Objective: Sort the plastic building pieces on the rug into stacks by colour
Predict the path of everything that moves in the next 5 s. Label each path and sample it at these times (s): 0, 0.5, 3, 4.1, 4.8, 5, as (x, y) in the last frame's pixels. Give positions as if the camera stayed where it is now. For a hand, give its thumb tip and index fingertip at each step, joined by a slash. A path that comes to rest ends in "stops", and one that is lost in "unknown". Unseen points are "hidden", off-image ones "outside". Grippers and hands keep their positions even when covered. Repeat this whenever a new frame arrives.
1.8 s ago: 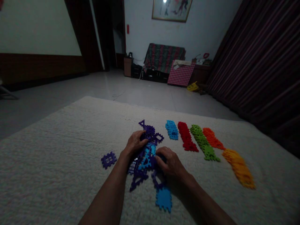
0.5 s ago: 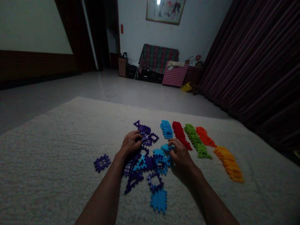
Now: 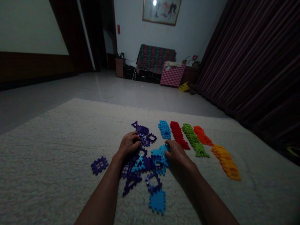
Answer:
light blue square frame piece: (159, 167) (159, 167) (159, 167) (154, 170) (161, 170) (165, 169)
left hand: (139, 142)/(141, 140) (139, 141)/(141, 140) (138, 141)/(141, 139) (137, 141)/(141, 138) (142, 142)/(145, 139) (156, 162)/(158, 155)

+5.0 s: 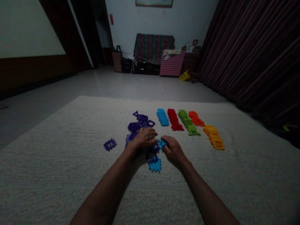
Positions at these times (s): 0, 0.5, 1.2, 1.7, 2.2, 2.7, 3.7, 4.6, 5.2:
light blue square frame piece: (161, 144) (157, 142) (158, 138) (158, 137) (161, 136) (165, 123) (165, 124) hidden hidden
light blue solid square piece: (155, 165) (155, 165) (155, 165) (155, 165) (155, 165) (155, 165) (155, 165) (156, 164) (161, 150)
purple square frame piece: (152, 157) (152, 157) (152, 157) (152, 157) (152, 157) (152, 157) (152, 157) (151, 151) hidden
left hand: (155, 140)/(156, 135) (149, 144)/(151, 136) (148, 140)/(152, 133) (151, 139)/(154, 136) (155, 140)/(157, 138) (147, 137)/(153, 132) (146, 136)/(151, 133) (149, 156)/(155, 147) (155, 148)/(156, 146)
right hand: (165, 146)/(160, 139) (160, 149)/(158, 139) (159, 142)/(158, 137) (159, 142)/(159, 136) (162, 138)/(163, 132) (163, 125)/(165, 119) (168, 131)/(166, 128) (159, 169)/(158, 163) (163, 150)/(163, 150)

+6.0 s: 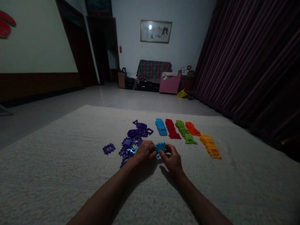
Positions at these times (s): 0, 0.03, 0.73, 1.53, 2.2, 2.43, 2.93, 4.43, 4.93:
light blue solid square piece: (160, 148) (161, 147) (165, 137) (163, 132) (163, 133) (163, 133) (163, 133) hidden hidden
light blue triangle piece: (158, 156) (158, 156) (158, 156) (158, 156) (159, 150) (161, 148) (162, 148) (161, 132) hidden
left hand: (155, 152)/(155, 154) (155, 152)/(154, 154) (149, 143)/(150, 143) (147, 140)/(149, 141) (139, 137)/(142, 136) (132, 133)/(134, 131) (131, 133)/(134, 132) (128, 133)/(130, 132) (129, 133)/(131, 131)
right hand: (160, 150)/(163, 146) (160, 151)/(163, 146) (161, 137)/(166, 133) (162, 132)/(166, 129) (156, 156)/(159, 146) (162, 154)/(159, 146) (169, 153)/(163, 144) (160, 136)/(163, 129) (142, 151)/(138, 145)

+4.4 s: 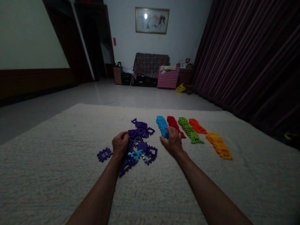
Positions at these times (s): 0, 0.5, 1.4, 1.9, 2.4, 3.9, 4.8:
light blue triangle piece: (136, 154) (132, 157) (156, 140) (154, 145) (154, 145) (170, 136) hidden
right hand: (163, 136)/(166, 128) (144, 156)/(139, 150) (157, 141)/(158, 142) (158, 147)/(152, 142) (153, 148)/(151, 141) (147, 155)/(146, 140) (143, 140)/(143, 134)

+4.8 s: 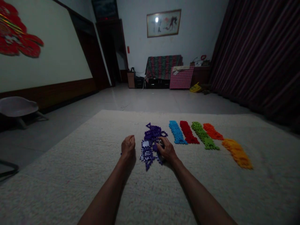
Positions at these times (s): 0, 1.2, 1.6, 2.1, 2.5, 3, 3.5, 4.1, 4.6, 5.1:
right hand: (157, 144)/(157, 139) (155, 149)/(154, 144) (154, 145)/(153, 141) (154, 149)/(154, 142) (153, 149)/(153, 142) (153, 149)/(153, 142) (157, 131)/(158, 127) (156, 133)/(156, 130) (152, 133)/(152, 129) (154, 127)/(152, 125)

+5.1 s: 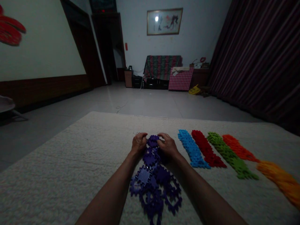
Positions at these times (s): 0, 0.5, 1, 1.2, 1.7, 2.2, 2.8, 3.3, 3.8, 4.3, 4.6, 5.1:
purple square cutout piece: (153, 137) (154, 138) (166, 135) (164, 134) (166, 136) (166, 136) (166, 136) (166, 136) (166, 136) (166, 136) hidden hidden
purple solid square piece: (152, 143) (152, 143) (152, 143) (152, 143) (152, 143) (152, 144) (149, 144) (152, 142) (153, 141) (154, 144) (161, 137) (165, 134)
left hand: (144, 138)/(148, 135) (146, 139)/(149, 135) (146, 139)/(149, 136) (146, 139)/(149, 136) (146, 138)/(149, 136) (147, 142)/(151, 140) (145, 141)/(147, 136) (150, 138)/(151, 135) (153, 139)/(152, 136) (154, 139)/(153, 135) (148, 134)/(147, 131) (144, 133)/(144, 130)
right hand: (159, 141)/(156, 136) (156, 139)/(156, 134) (168, 139)/(166, 133) (165, 138)/(166, 134) (165, 141)/(160, 134) (157, 148)/(153, 143) (156, 146)/(153, 142) (156, 141)/(154, 137) (159, 143)/(156, 140) (152, 146)/(154, 141) (159, 139)/(162, 135) (163, 135)/(169, 133)

